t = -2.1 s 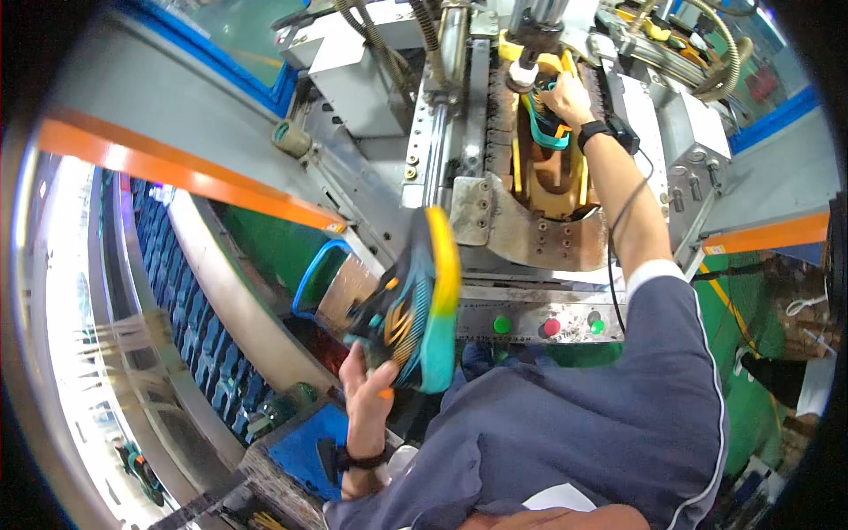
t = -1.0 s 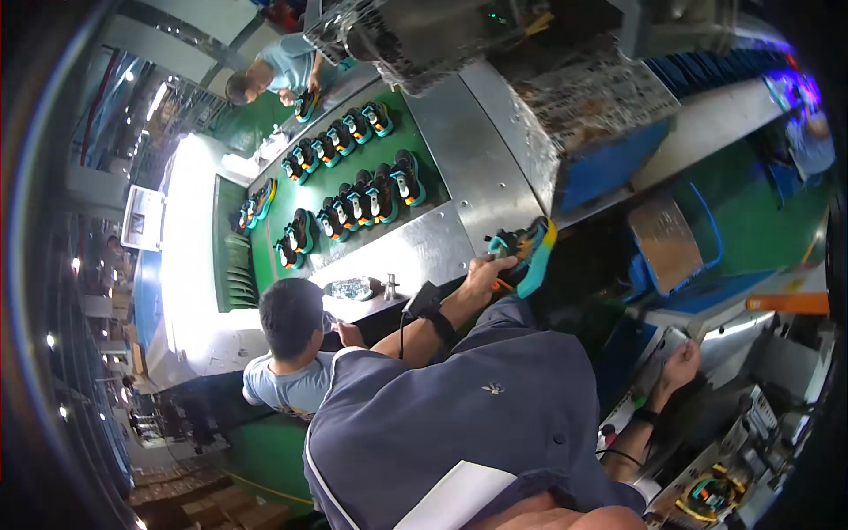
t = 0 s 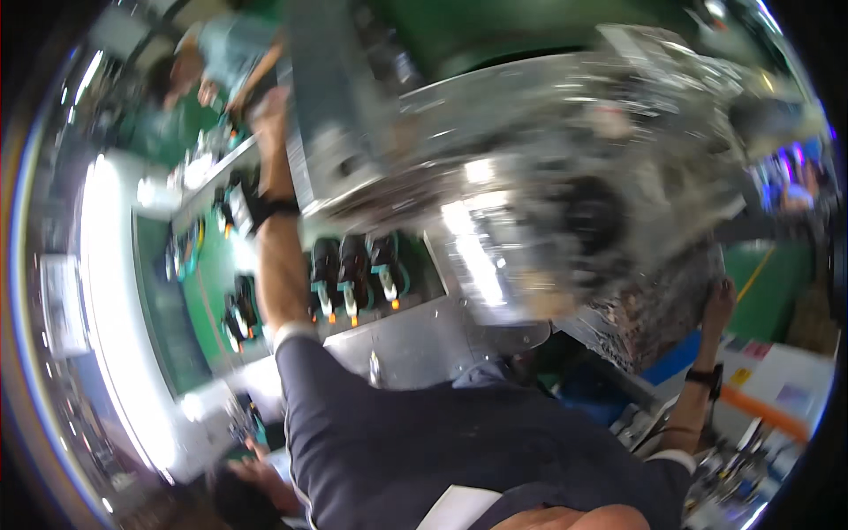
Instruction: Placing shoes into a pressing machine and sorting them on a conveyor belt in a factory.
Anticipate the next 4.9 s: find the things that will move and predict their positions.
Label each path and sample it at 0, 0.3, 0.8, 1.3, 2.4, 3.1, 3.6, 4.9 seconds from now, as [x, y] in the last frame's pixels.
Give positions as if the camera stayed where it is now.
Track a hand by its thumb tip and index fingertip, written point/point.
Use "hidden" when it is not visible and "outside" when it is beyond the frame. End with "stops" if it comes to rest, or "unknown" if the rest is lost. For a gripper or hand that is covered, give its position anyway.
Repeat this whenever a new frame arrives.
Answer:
black and teal sneaker: hidden outside outside outside [695, 299] [685, 273] [679, 441] [643, 502]
black and teal sneaker: hidden hidden hidden hidden hidden [656, 519] [656, 519] [678, 497]
left hand: [290, 103]/[288, 89] outside outside outside [682, 261]/[685, 228] [679, 271]/[688, 231] [680, 452]/[685, 438] [667, 490]/[672, 475]
right hand: [718, 281]/[723, 276] [713, 267]/[713, 264] [710, 264]/[715, 258] [709, 261]/[714, 257] [692, 340]/[730, 302] [695, 284]/[730, 263] [668, 478]/[688, 470] [658, 513]/[653, 520]

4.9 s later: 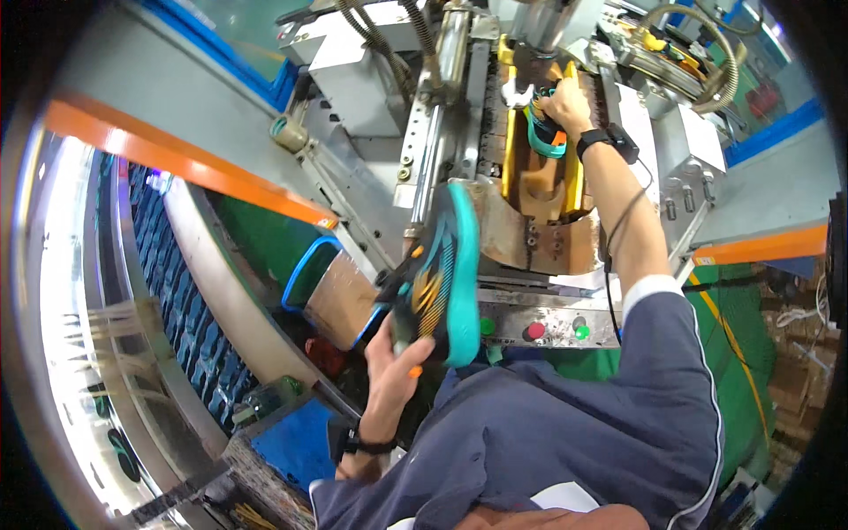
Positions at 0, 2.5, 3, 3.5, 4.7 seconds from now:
black and teal sneaker: [435, 281] outside outside outside hidden
black and teal sneaker: hidden hidden hidden outside [686, 269]
left hand: [426, 340]/[415, 304] outside [443, 529]/outside outside [547, 133]/[511, 119]

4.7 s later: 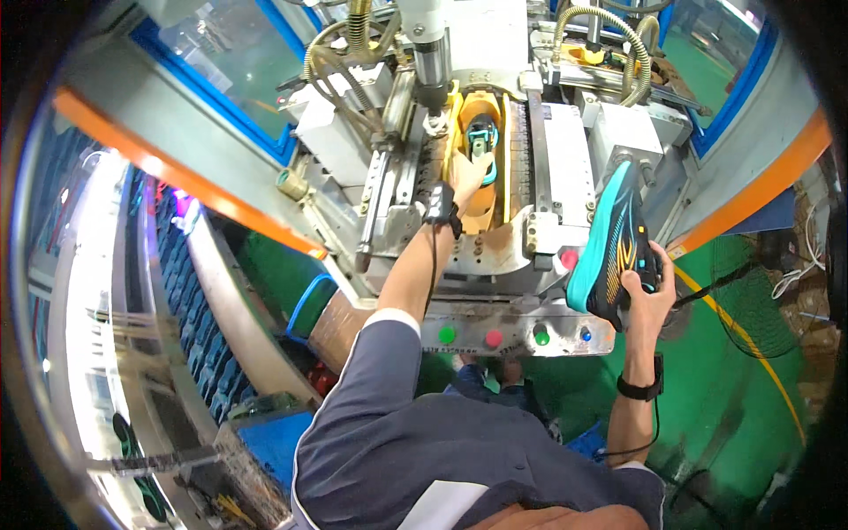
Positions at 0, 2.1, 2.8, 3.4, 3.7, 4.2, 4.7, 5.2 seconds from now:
black and teal sneaker: [615, 248] [466, 151] hidden hidden hidden hidden hidden hidden
black and teal sneaker: [481, 143] outside outside outside hidden hidden hidden hidden
black and teal sneaker: hidden hidden outside outside [262, 529] [489, 403] [531, 369] [413, 383]
left hand: [493, 160]/[467, 153] outside outside outside [241, 515]/[238, 501] [426, 346]/[485, 315] [502, 357]/[505, 318] [387, 363]/[431, 346]
right hand: [630, 271]/[648, 244] [421, 289]/[421, 282] [263, 469]/[257, 471] [202, 484]/[170, 439] [316, 509]/[258, 465] [503, 403]/[505, 343] [530, 389]/[557, 356] [440, 408]/[446, 345]

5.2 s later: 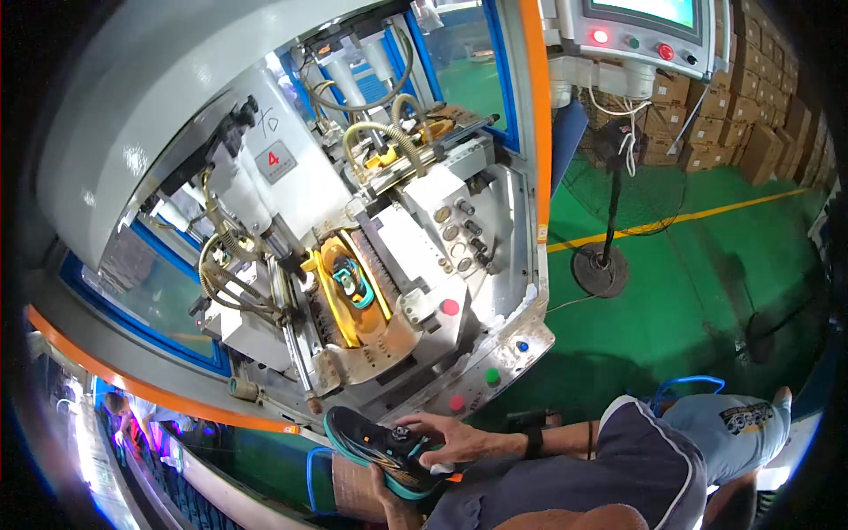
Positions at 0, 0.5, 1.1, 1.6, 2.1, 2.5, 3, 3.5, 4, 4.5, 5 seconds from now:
black and teal sneaker: [384, 450] [541, 366] [547, 375] [435, 432] [448, 295] [437, 250] [360, 280] [350, 283] [350, 283] hidden hidden
black and teal sneaker: [351, 281] [351, 281] [351, 281] [351, 281] [351, 281] [353, 279] [336, 406] [393, 513] outside outside outside
left hand: [371, 460]/[399, 432] [537, 380]/[529, 366] [535, 390]/[522, 367] [429, 443]/[428, 428] [363, 312]/[360, 316] [366, 280]/[349, 285] [337, 435]/[333, 428] [402, 524]/[396, 519] outside outside unknown
right hand: [424, 461]/[401, 420] [575, 378]/[559, 352] [578, 374]/[559, 354] [456, 442]/[445, 410] [472, 306]/[467, 278] [451, 248]/[456, 226] [349, 267]/[355, 254] [377, 392]/[373, 391] [396, 414]/[392, 411] outside outside

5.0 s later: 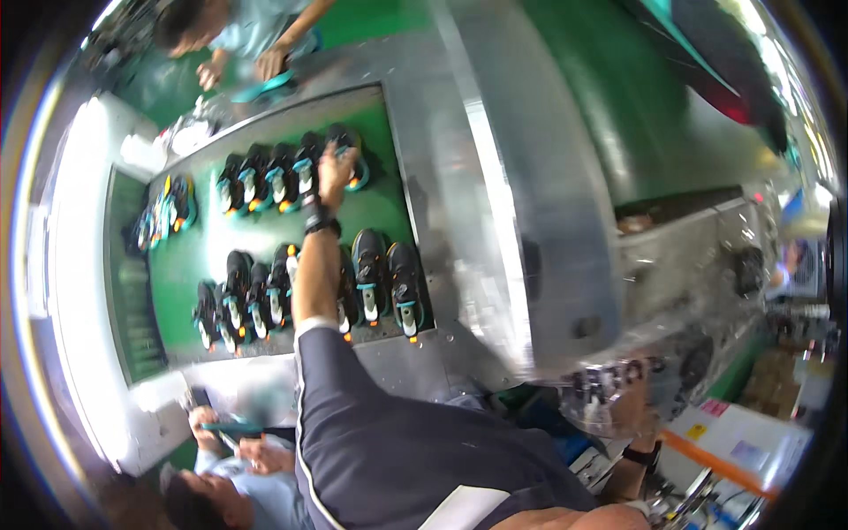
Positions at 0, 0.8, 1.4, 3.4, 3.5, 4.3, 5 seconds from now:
black and teal sneaker: [346, 156] [333, 195] stops
black and teal sneaker: [709, 60] outside [751, 211] outside [516, 529] [597, 463] outside
left hand: [327, 152]/[313, 146] [678, 57]/[682, 16] unknown
right hand: [667, 359]/[676, 351] [655, 350]/[669, 348] [669, 405]/[681, 388] outside outside [586, 487]/[593, 477] outside

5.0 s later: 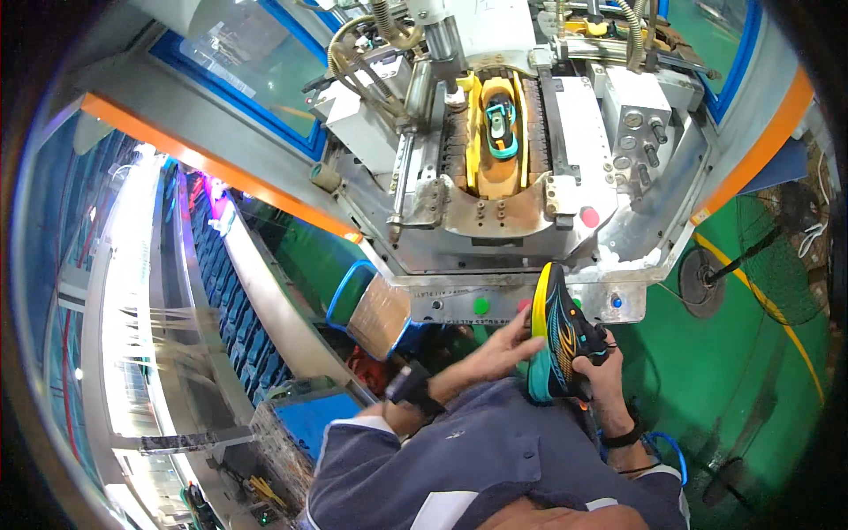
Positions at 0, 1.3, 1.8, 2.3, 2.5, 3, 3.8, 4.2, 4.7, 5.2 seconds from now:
black and teal sneaker: [500, 126] [349, 288] [392, 334] [426, 445] [414, 496] [400, 523] stops
black and teal sneaker: [563, 334] [501, 135] [485, 133] [485, 133] [485, 133] hidden hidden hidden hidden hidden
left hand: [543, 338]/[545, 304] [341, 329]/[336, 311] [398, 364]/[393, 351] [433, 460]/[431, 457] [420, 497]/[425, 496] [408, 515]/[413, 528] [432, 524]/outside outside outside outside
right hand: [572, 359]/[584, 328] [500, 121]/[513, 111] [454, 272]/[448, 267] [475, 282]/[473, 275] [466, 276]/[465, 266] [310, 392]/[304, 381] [288, 435]/[282, 436] [291, 443]/[286, 444] [292, 455]/[284, 453] [296, 464]/[271, 451]

